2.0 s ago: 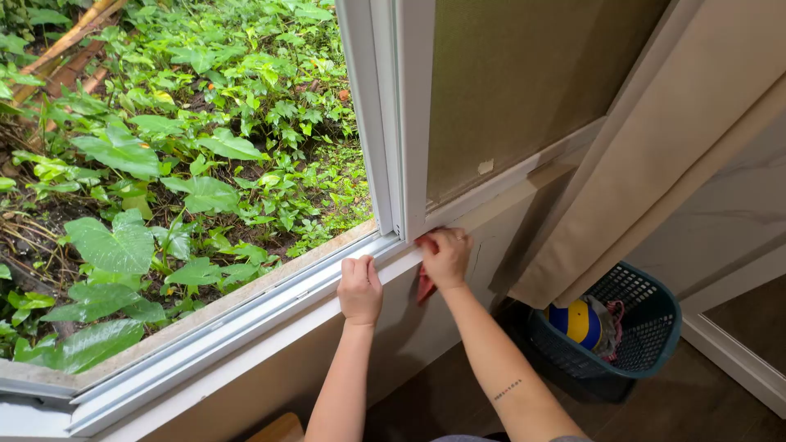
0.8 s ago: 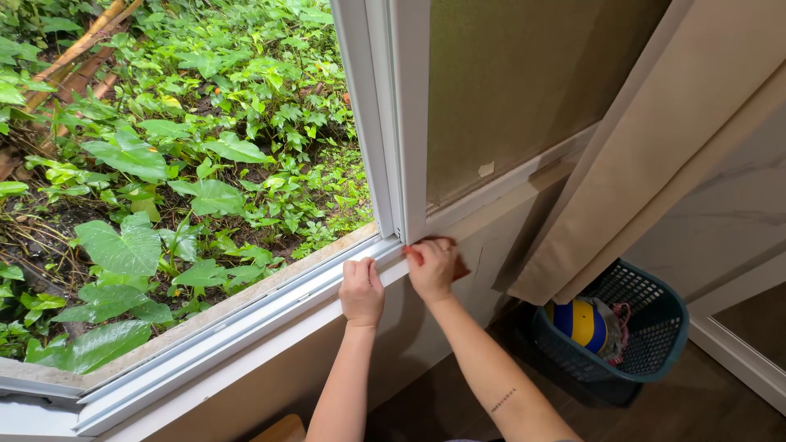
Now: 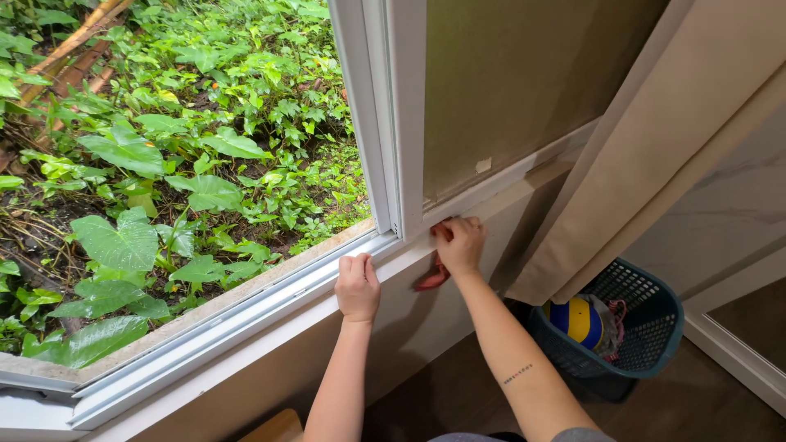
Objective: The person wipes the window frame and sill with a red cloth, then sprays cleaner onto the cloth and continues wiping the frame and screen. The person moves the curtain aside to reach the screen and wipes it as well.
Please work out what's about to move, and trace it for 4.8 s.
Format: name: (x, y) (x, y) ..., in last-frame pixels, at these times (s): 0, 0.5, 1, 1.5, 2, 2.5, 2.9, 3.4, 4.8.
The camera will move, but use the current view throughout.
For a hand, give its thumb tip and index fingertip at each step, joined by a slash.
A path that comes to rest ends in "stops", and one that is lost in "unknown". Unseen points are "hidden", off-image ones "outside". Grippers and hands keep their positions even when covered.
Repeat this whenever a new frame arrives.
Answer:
red cloth: (436, 264) (432, 242) (459, 257) (453, 264) (481, 212) (458, 239) (438, 237) (413, 265) (468, 256)
left hand: (369, 259)/(368, 257) (368, 257)/(367, 255) (369, 261)/(370, 257) (370, 261)/(369, 258) (369, 259)/(369, 257) (366, 261)/(365, 260) (368, 258)/(367, 255) (393, 270)/(389, 260) (380, 276)/(379, 254)
right hand: (434, 228)/(439, 229) (428, 236)/(429, 235) (413, 243)/(415, 245) (408, 250)/(410, 249) (465, 219)/(463, 217) (461, 231)/(449, 224) (416, 259)/(409, 253) (449, 257)/(452, 245) (411, 257)/(406, 251)

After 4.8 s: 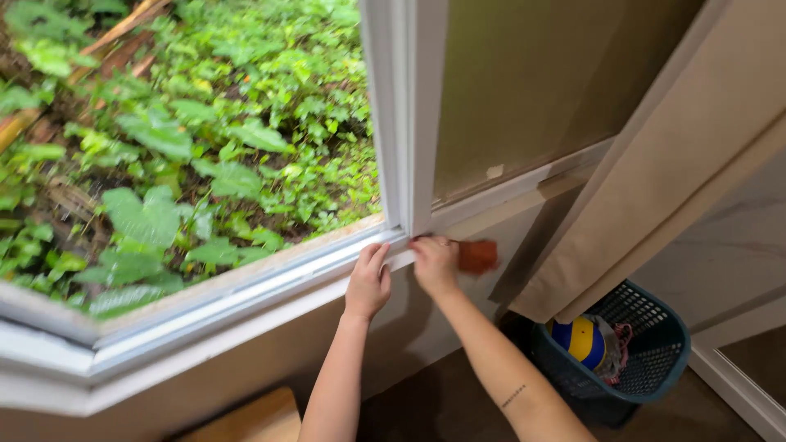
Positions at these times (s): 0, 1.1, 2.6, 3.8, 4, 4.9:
red cloth: (473, 255) outside (412, 278) outside (281, 420) (467, 251)
brown spray bottle: hidden outside (475, 287) (227, 429) outside outside
left hand: (385, 266)/(387, 243) outside (409, 272)/(411, 260) outside/(215, 439) (252, 389)/(252, 380) (401, 260)/(393, 248)
right hand: (417, 251)/(413, 245) outside (453, 249)/(453, 236) outside/(212, 403) (289, 370)/(273, 361) (425, 247)/(420, 238)

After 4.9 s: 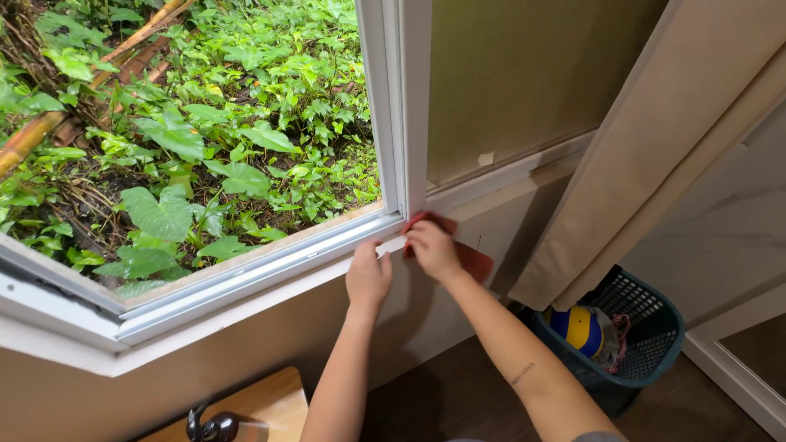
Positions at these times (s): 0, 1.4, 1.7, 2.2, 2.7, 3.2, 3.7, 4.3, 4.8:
red cloth: (452, 246) (471, 229) (454, 226) (447, 246) (441, 249) (476, 234) (476, 234) (458, 250) (491, 228)
left hand: (388, 254)/(380, 243) (362, 242)/(360, 241) (358, 244)/(358, 241) (360, 243)/(360, 239) (369, 250)/(361, 243) (365, 248)/(365, 251) (365, 248)/(364, 252) (364, 249)/(362, 254) (369, 242)/(367, 249)
right hand: (411, 242)/(407, 233) (429, 237)/(425, 227) (432, 229)/(434, 217) (408, 245)/(412, 230) (402, 237)/(404, 235) (436, 229)/(437, 229) (497, 217)/(483, 204) (461, 214)/(463, 214) (497, 193)/(498, 193)

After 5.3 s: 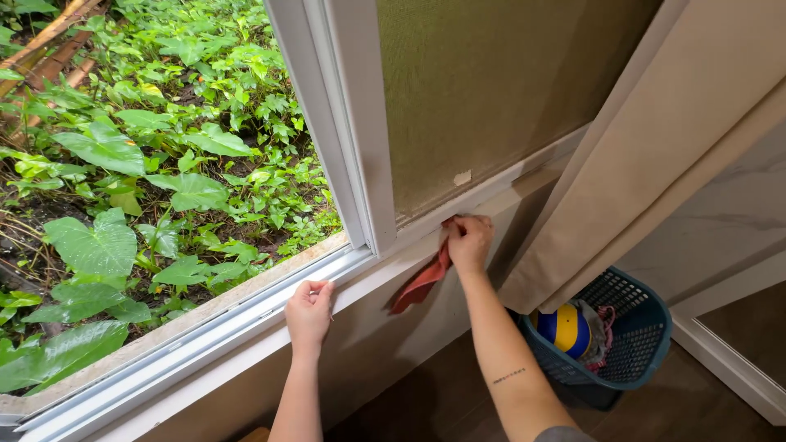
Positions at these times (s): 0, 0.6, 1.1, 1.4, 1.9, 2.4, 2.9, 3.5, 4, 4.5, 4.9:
red cloth: (427, 274) (480, 254) (408, 274) (498, 227) (449, 253) (486, 242) (421, 285) (496, 224) (343, 330) (471, 239) (420, 271)
left hand: (330, 283)/(329, 289) (332, 283)/(330, 289) (332, 280)/(331, 287) (333, 279)/(331, 287) (334, 280)/(333, 288) (332, 283)/(330, 291) (329, 278)/(330, 290) (303, 275)/(324, 281) (299, 279)/(323, 286) (334, 271)/(334, 269) (385, 242)/(369, 249)
right hand: (453, 224)/(454, 222) (460, 221)/(460, 222) (449, 225)/(451, 227) (510, 183)/(512, 182) (484, 198)/(487, 196) (504, 192)/(503, 190) (372, 278)/(366, 268) (447, 241)/(441, 230) (359, 290)/(348, 285) (416, 240)/(418, 228) (437, 230)/(431, 215)

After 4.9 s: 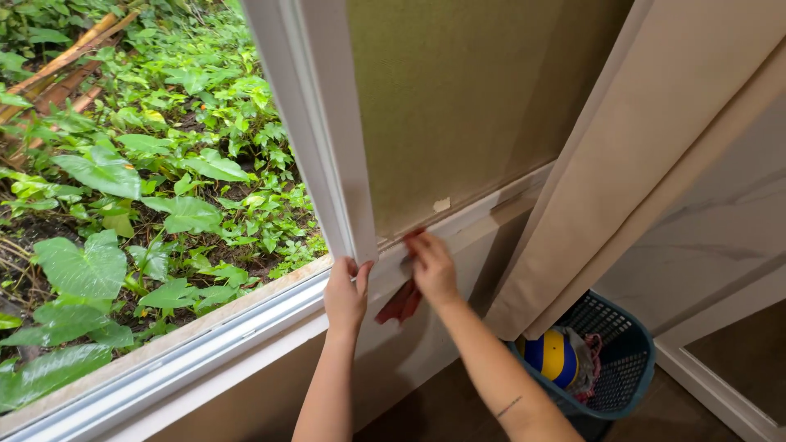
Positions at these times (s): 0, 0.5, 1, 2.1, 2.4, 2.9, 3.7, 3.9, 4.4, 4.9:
red cloth: (403, 292) (532, 198) (364, 326) (185, 393) (321, 344) (106, 428) outside outside outside outside
left hand: (369, 263)/(354, 269) (373, 266)/(355, 274) (366, 270)/(351, 277) (174, 439)/outside outside outside outside outside outside outside
right hand: (421, 254)/(414, 239) (520, 199)/(545, 183) (371, 312)/(362, 302) outside/(174, 412) (319, 337)/(298, 324) outside/(103, 437) outside outside outside unknown

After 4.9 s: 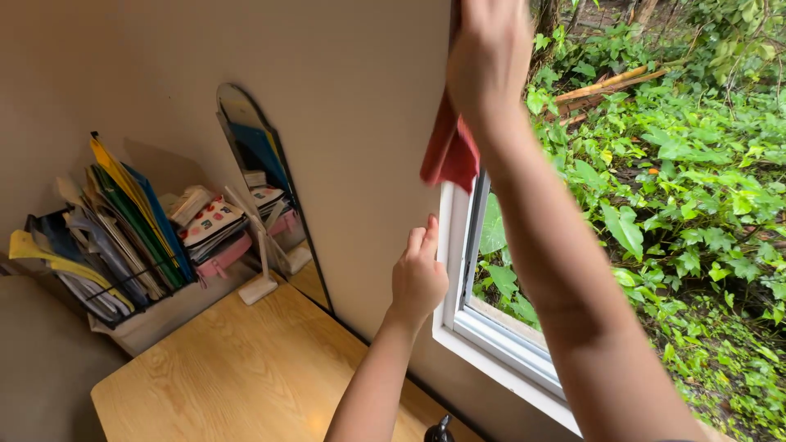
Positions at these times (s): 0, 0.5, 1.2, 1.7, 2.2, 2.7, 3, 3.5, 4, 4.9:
red cloth: (452, 141) (437, 311) (461, 251) (453, 320) (484, 343) outside outside outside outside (456, 430)
brown spray bottle: (438, 433) (438, 433) (438, 433) (438, 433) (438, 433) (438, 433) (438, 433) (438, 433) (438, 433) (392, 356)
left hand: (427, 258)/(433, 217) (426, 298)/(418, 253) (427, 296)/(425, 247) (422, 301)/(423, 255) (446, 334)/(450, 295) (535, 419)/(556, 382) outside outside outside/(448, 424) (410, 337)/(400, 332)
right hand: (463, 17)/outside (443, 298)/(440, 286) (463, 212)/(458, 205) (454, 320)/(451, 315) (454, 356)/(454, 335) outside outside outside outside (469, 422)/(456, 404)

